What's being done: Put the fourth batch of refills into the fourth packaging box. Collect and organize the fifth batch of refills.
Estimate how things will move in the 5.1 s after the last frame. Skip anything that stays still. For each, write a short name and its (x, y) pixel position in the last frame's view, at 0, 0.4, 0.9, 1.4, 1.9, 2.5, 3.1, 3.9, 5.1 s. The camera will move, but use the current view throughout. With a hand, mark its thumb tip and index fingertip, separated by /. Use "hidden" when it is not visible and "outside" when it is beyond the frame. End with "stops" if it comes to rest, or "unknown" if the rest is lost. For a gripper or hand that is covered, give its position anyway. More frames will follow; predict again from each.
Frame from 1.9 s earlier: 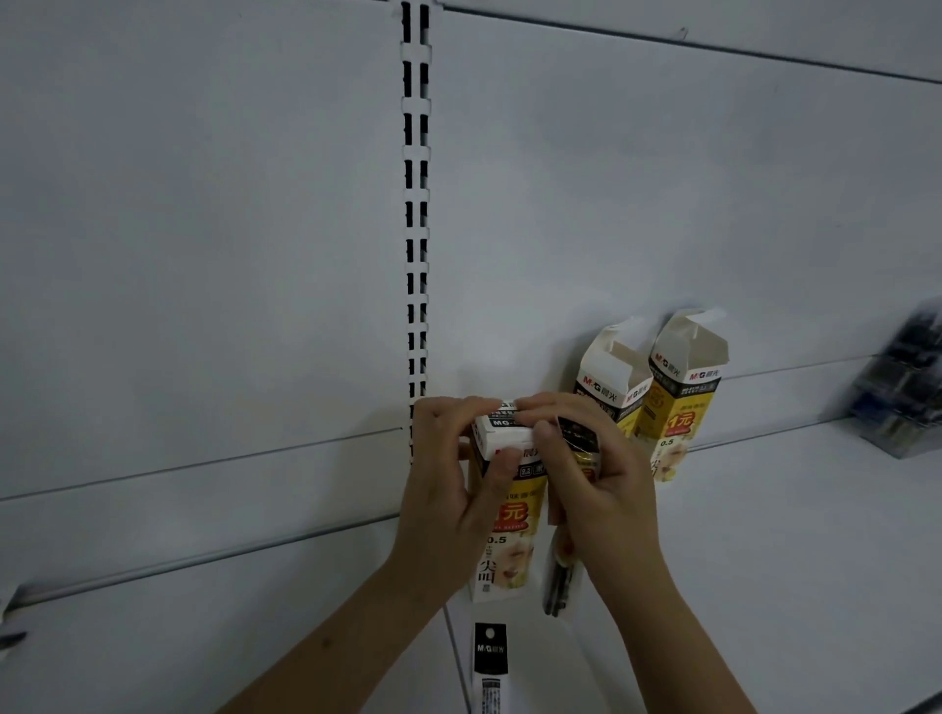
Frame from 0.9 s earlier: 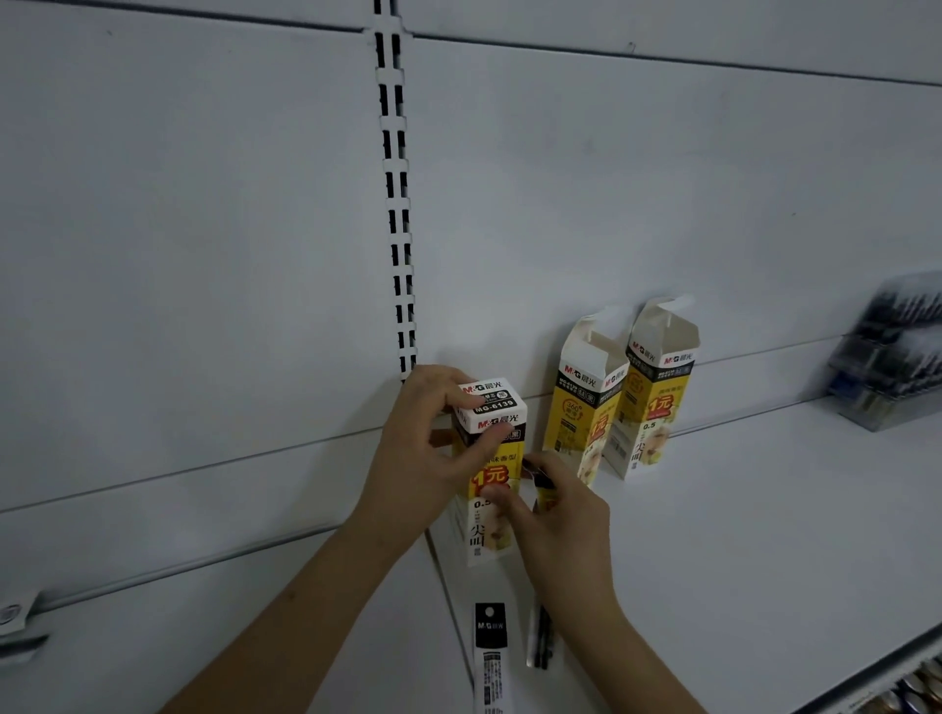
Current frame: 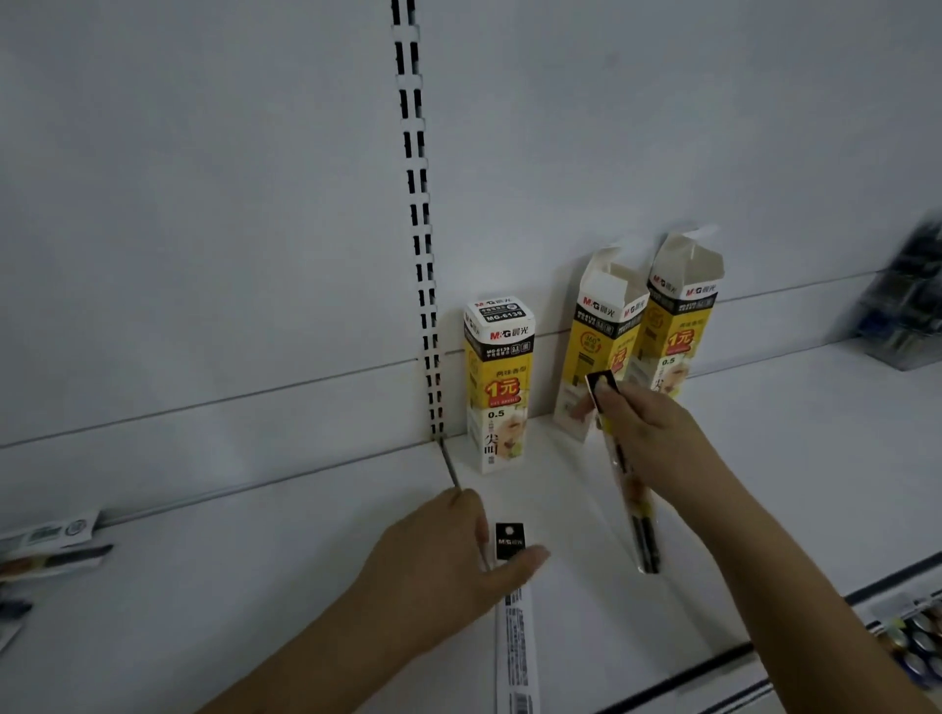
bunch of pen refill packets: (626, 471) (565, 541) (499, 543) (504, 547) (353, 433) outside outside outside outside
single pen refill packet: (515, 626) (468, 595) (464, 574) (482, 576) hidden hidden hidden hidden hidden
left hand: (545, 552)/(488, 538) (502, 533)/(490, 544) (494, 500)/(515, 507) (523, 544)/(531, 538) (333, 533)/(342, 508) outside outside outside outside
right hand: (602, 379)/(576, 414) (550, 440)/(528, 462) (489, 489)/(503, 458) (504, 477)/(518, 489) (322, 408)/(335, 442) outside outside outside outside

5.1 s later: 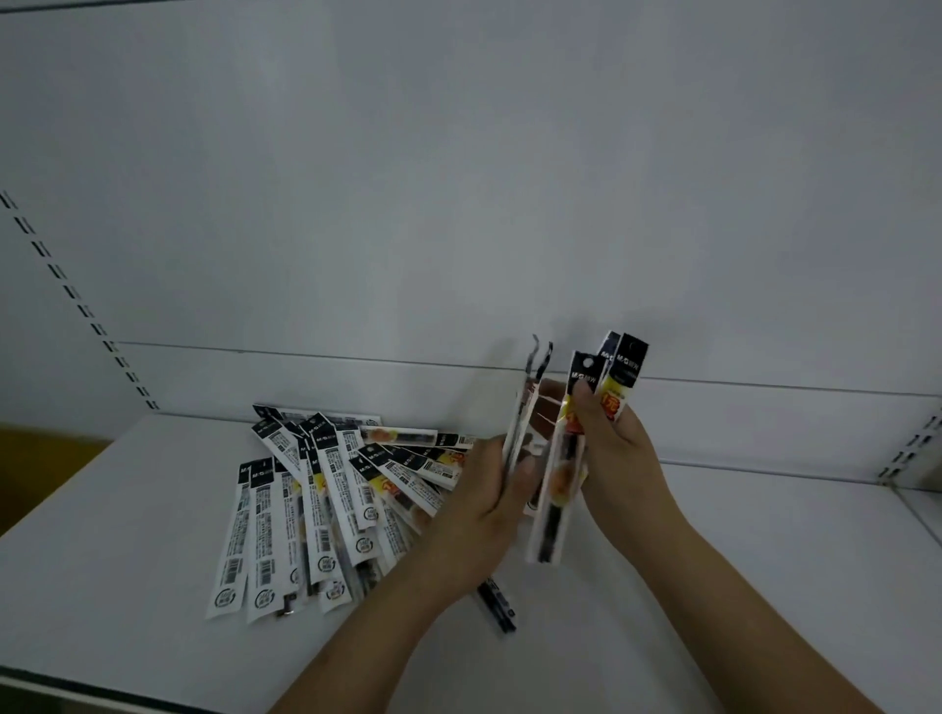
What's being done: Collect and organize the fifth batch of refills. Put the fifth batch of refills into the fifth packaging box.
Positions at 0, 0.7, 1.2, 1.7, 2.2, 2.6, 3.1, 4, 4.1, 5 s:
bunch of pen refill packets: (577, 446) (568, 430) (549, 463) (524, 447) (552, 455) (554, 436) (591, 474) outside outside outside
left hand: (534, 459)/(545, 455) (582, 492)/(587, 485) (566, 504)/(587, 491) (545, 489)/(539, 489) (554, 504)/(575, 487) (565, 488)/(565, 477) (609, 506)/(621, 515) outside outside outside
right hand: (578, 382)/(549, 404) (535, 429)/(525, 436) (528, 474)/(538, 446) (601, 423)/(590, 427) (570, 449)/(575, 441) (520, 445)/(548, 430) (584, 480)/(570, 451) outside outside outside

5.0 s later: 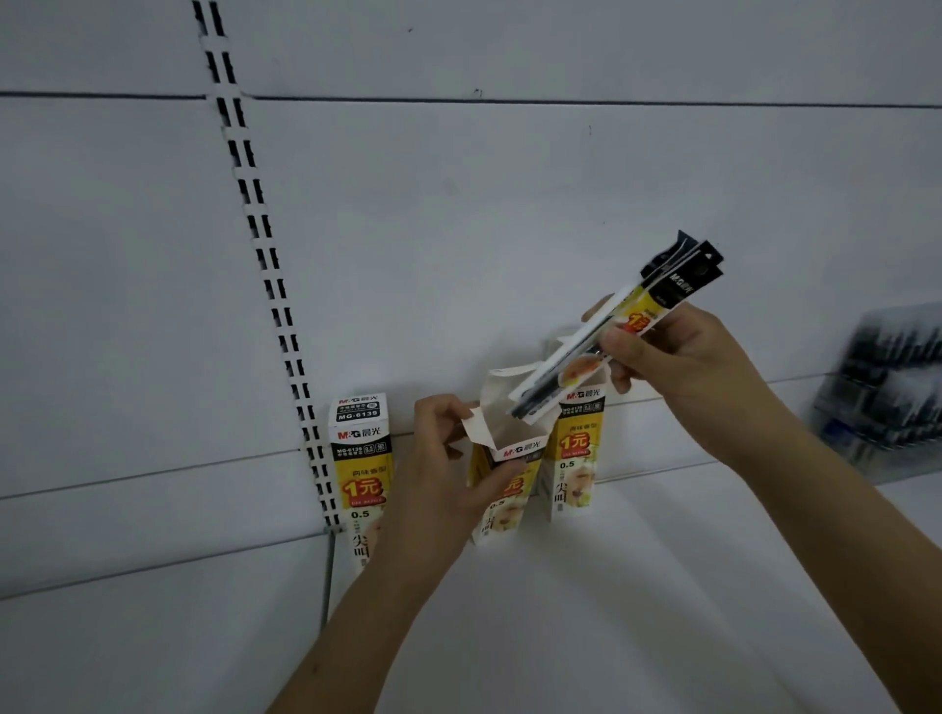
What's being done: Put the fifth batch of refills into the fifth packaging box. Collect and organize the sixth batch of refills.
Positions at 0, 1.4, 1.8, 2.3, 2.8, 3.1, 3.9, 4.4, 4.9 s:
open yellow and white refill box: (509, 456) (520, 460) (499, 458) (492, 446) (506, 442) stops
bunch of pen refill packets: (615, 328) (527, 472) (502, 433) (485, 405) hidden hidden hidden hidden hidden
left hand: (527, 467)/(477, 416) (541, 501)/(491, 442) (498, 464)/(463, 402) (491, 463)/(439, 382) (279, 576)/(286, 519) outside outside outside outside
right hand: (603, 333)/(593, 336) (557, 462)/(547, 439) (545, 420)/(525, 407) (512, 403)/(498, 372) (134, 277)/(134, 237) outside outside outside outside

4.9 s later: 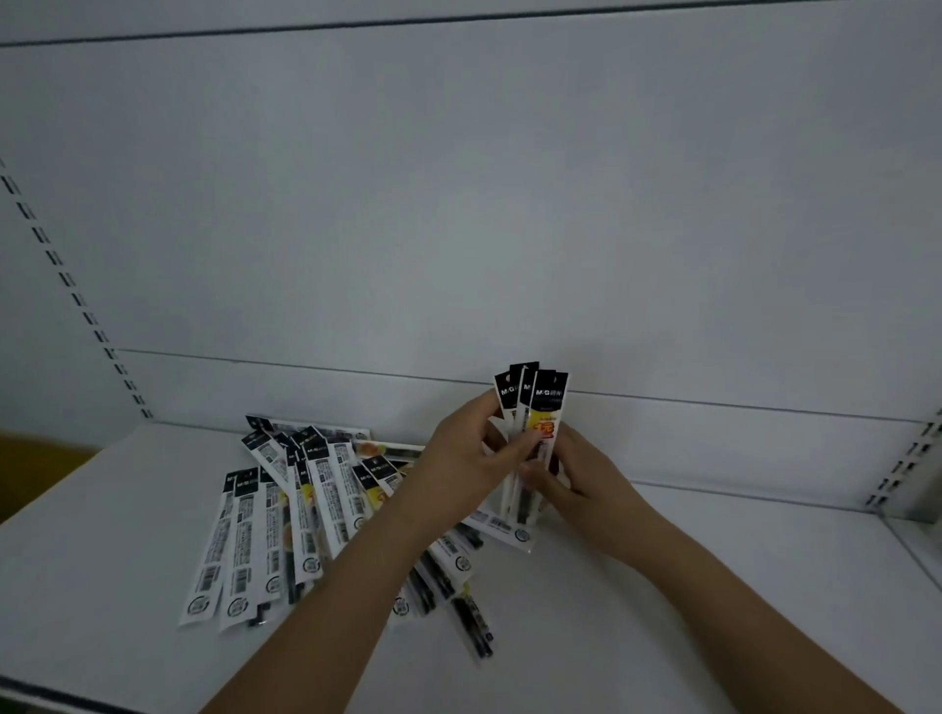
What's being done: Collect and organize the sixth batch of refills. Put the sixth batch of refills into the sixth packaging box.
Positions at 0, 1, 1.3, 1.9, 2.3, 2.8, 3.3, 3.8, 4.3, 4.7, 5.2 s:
bunch of pen refill packets: (530, 439) (553, 422) (898, 356) outside outside outside outside outside outside outside outside
left hand: (538, 427)/(540, 397) (565, 388)/(565, 380) (694, 489)/(701, 463) outside outside outside outside outside outside outside outside
right hand: (519, 456)/(517, 458) (550, 463)/(553, 458) (821, 413)/(826, 406) outside outside outside outside outside outside outside outside

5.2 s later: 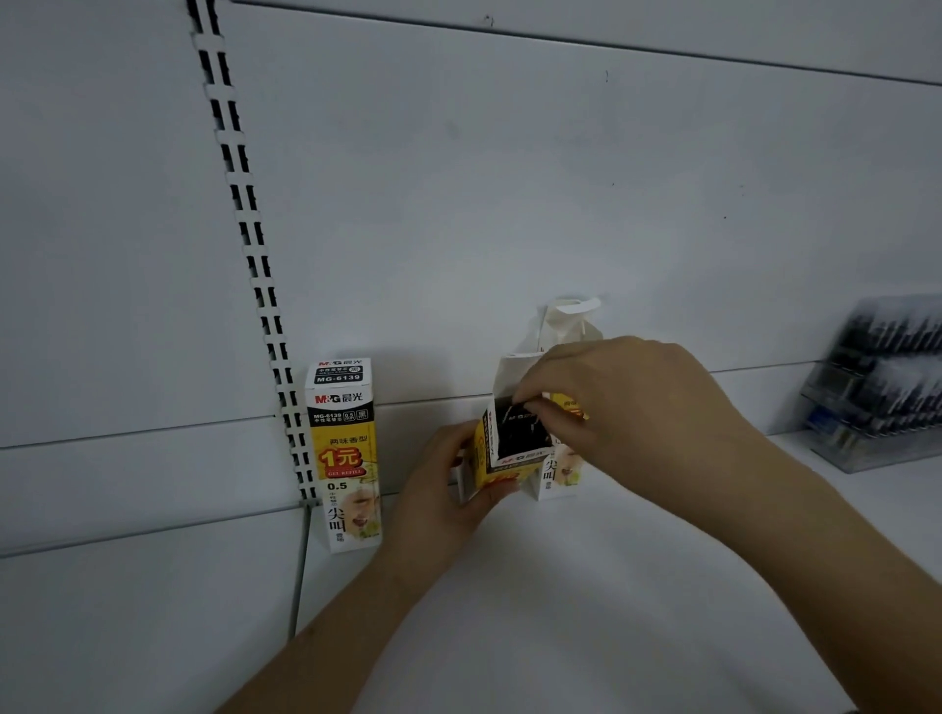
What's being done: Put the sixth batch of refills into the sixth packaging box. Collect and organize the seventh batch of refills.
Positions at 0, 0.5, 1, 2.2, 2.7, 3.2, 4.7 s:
left hand: (514, 480)/(496, 427) (518, 484)/(502, 429) (505, 477)/(481, 418) outside outside outside outside
right hand: (518, 381)/(498, 386) (520, 398)/(499, 400) (557, 406)/(547, 399) outside outside outside outside

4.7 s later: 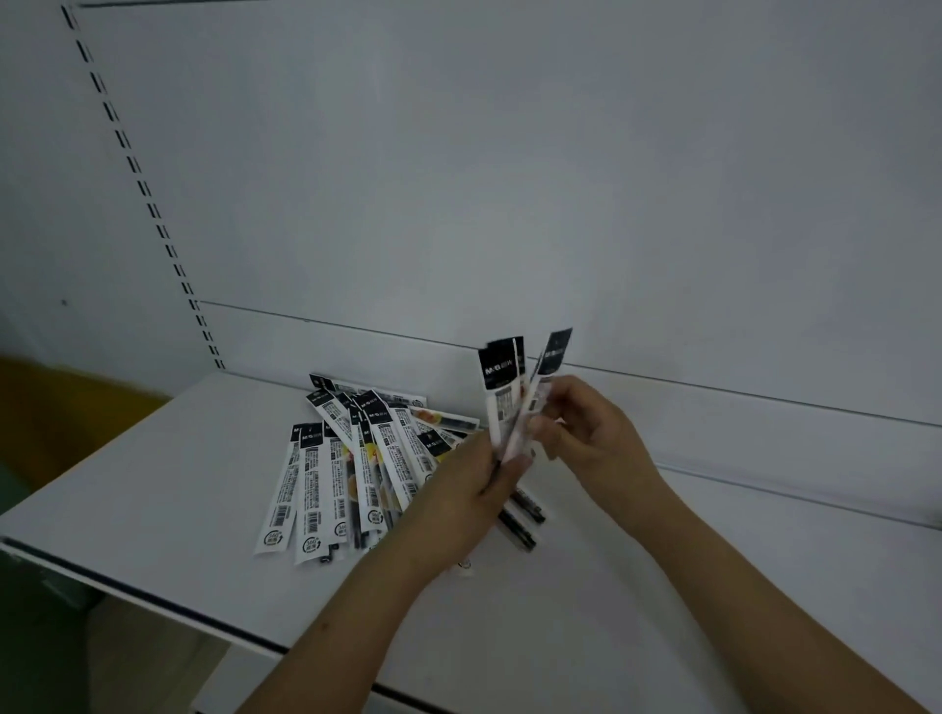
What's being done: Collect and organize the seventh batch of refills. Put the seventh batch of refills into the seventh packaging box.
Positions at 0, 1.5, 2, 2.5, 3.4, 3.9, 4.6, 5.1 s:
bunch of pen refill packets: (511, 405) (488, 407) (478, 408) (541, 408) (531, 431) (547, 436) outside hidden
left hand: (528, 450)/(531, 454) (485, 471)/(494, 425) (475, 475)/(489, 451) (547, 463)/(526, 423) (565, 489)/(565, 469) (570, 504)/(560, 490) (915, 673)/(907, 582) outside
right hand: (523, 412)/(524, 401) (491, 434)/(494, 448) (507, 410)/(506, 406) (512, 404)/(539, 381) (518, 445)/(523, 408) (534, 456)/(530, 432) outside unknown

